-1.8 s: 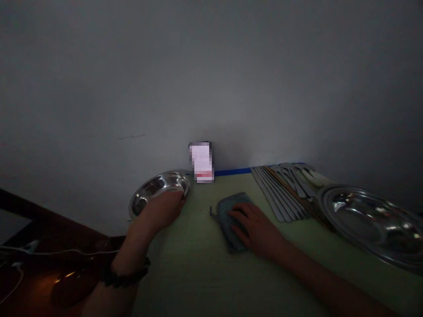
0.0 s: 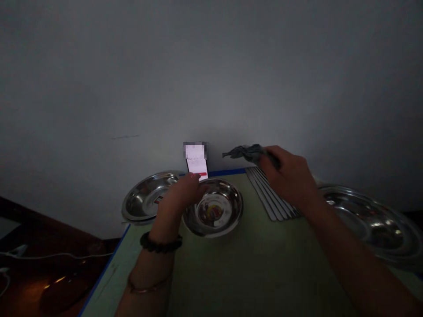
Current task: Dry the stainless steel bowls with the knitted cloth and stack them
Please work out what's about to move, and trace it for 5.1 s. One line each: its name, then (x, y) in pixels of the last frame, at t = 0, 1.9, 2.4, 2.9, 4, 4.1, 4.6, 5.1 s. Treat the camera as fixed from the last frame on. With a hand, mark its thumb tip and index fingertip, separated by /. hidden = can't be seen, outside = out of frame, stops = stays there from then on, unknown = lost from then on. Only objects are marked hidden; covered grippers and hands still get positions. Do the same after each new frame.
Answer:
small stainless steel bowl with yellow sticker: hidden (224, 217) (227, 209) hidden (222, 156) (224, 156) (234, 188) (225, 181)
gray-green knitted cloth: (253, 155) (246, 151) (243, 179) (236, 173) (252, 147) (251, 149) (233, 163) (235, 160)
right hand: (258, 161)/(256, 160) (241, 147)/(253, 143) (239, 179)/(231, 162) (233, 187)/(228, 150) (248, 146)/(250, 144) (247, 149)/(248, 146) (244, 167)/(234, 165) (238, 163)/(238, 161)

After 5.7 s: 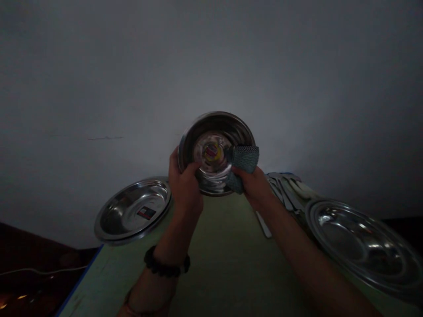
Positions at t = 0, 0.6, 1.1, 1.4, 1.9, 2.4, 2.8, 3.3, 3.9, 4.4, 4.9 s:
small stainless steel bowl with yellow sticker: (215, 153) (227, 187) (227, 201) (222, 180) (210, 157) (219, 145) (214, 201) (219, 223) (217, 176) (223, 191) (215, 204)
gray-green knitted cloth: (243, 164) (257, 161) (250, 160) (262, 146) (241, 165) (249, 156) (238, 163) (233, 179) (256, 153) (247, 162) (240, 171)
left hand: (196, 160)/(187, 143) (217, 166)/(226, 154) (226, 171)/(236, 160) (219, 160)/(226, 140) (188, 154)/(183, 139) (204, 161)/(196, 134) (212, 172)/(217, 162) (227, 187)/(236, 180) (200, 153)/(197, 142) (210, 166)/(209, 158) (217, 173)/(222, 166)
right hand: (232, 167)/(231, 163) (253, 170)/(249, 166) (242, 171)/(246, 167) (246, 154)/(250, 150) (233, 162)/(229, 161) (237, 164)/(237, 156) (232, 175)/(231, 174) (226, 188)/(231, 186) (243, 151)/(243, 158) (238, 168)/(238, 165) (227, 175)/(230, 174)

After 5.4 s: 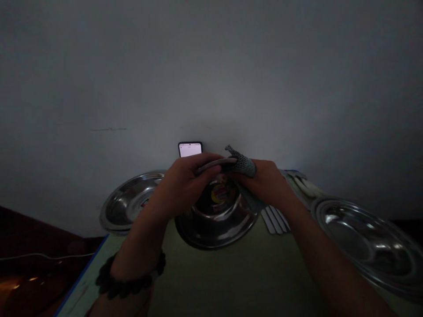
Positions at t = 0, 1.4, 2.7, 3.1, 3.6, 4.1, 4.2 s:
gray-green knitted cloth: (243, 168) (238, 174) (244, 172) (243, 174) (243, 177) stops
left hand: (224, 169)/(231, 164) (224, 173)/(224, 171) (226, 175)/(232, 172) (226, 176)/(233, 173) (227, 177)/(235, 174) (227, 179)/(232, 174) (227, 180)/(232, 174)
right hand: (231, 173)/(234, 175) (227, 178)/(232, 181) (235, 177)/(237, 178) (234, 178)/(235, 179) (231, 182)/(231, 179) (235, 183)/(231, 181) (236, 183)/(231, 181)

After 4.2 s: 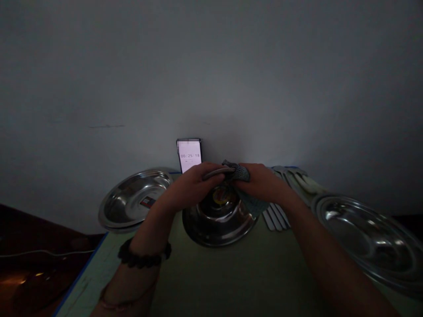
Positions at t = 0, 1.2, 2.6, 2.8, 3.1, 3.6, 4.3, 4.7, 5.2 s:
small stainless steel bowl with yellow sticker: (220, 205) (221, 146) (221, 181) (216, 180) (218, 179) (222, 178) (222, 180) (220, 178) (226, 179)
gray-green knitted cloth: (241, 176) (250, 163) (235, 165) (240, 162) (238, 161) (235, 163) (236, 162) (238, 162) (249, 160)
left hand: (226, 177)/(231, 171) (202, 153)/(197, 134) (200, 188)/(206, 179) (196, 186)/(202, 178) (199, 182)/(199, 174) (200, 180)/(202, 173) (207, 179)/(201, 169) (196, 181)/(200, 175) (208, 180)/(208, 179)
right hand: (235, 181)/(230, 179) (241, 157)/(241, 155) (240, 170)/(223, 159) (237, 167)/(229, 159) (239, 168)/(227, 158) (239, 167)/(226, 157) (239, 168)/(226, 159) (238, 168)/(228, 158) (242, 165)/(237, 162)

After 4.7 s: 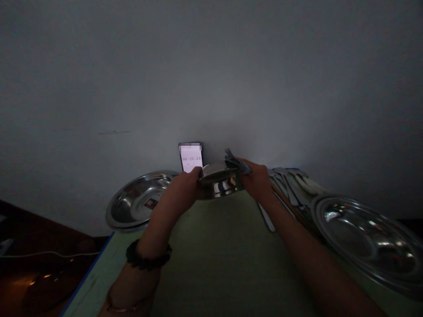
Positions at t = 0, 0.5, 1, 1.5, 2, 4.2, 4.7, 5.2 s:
small stainless steel bowl with yellow sticker: (221, 180) (226, 181) (223, 179) (225, 178) (228, 190) (200, 187) (226, 199) (201, 181)
gray-green knitted cloth: (238, 165) (249, 162) (238, 164) (249, 163) (237, 168) (231, 175) (236, 166) (229, 175)
left hand: (197, 183)/(201, 177) (209, 181)/(209, 181) (202, 178)/(204, 172) (207, 177)/(209, 181) (217, 187)/(216, 171) (195, 202)/(193, 194) (211, 210)/(212, 202) (203, 199)/(199, 194)
right hand: (238, 170)/(228, 161) (242, 167)/(237, 165) (241, 169)/(229, 159) (242, 168)/(240, 168) (245, 171)/(230, 166) (226, 171)/(223, 172) (232, 172)/(230, 170) (226, 171)/(222, 170)

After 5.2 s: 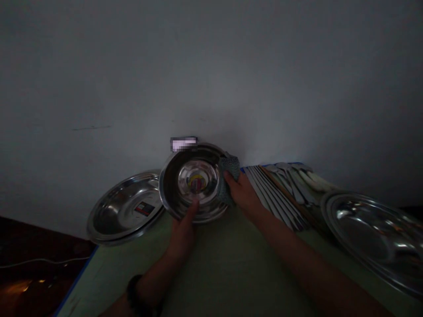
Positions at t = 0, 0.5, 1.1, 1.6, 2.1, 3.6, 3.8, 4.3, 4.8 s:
small stainless steel bowl with yellow sticker: (197, 182) (209, 191) (208, 191) (210, 197) (212, 196) (218, 195) (218, 194) (216, 198) (223, 197)
gray-green knitted cloth: (229, 173) (251, 156) (252, 162) (237, 172) (247, 163) (211, 188) (213, 197) (219, 190) (199, 194)
left hand: (200, 203)/(196, 197) (195, 196)/(199, 192) (193, 194)/(200, 189) (192, 192)/(203, 189) stops
right hand: (225, 169)/(221, 168) (268, 139)/(244, 138) (269, 145)/(254, 136) (254, 150)/(233, 151) (269, 145)/(249, 139) (203, 212)/(204, 205) (207, 218)/(204, 213) (219, 181)/(215, 177) (199, 199)/(200, 179)

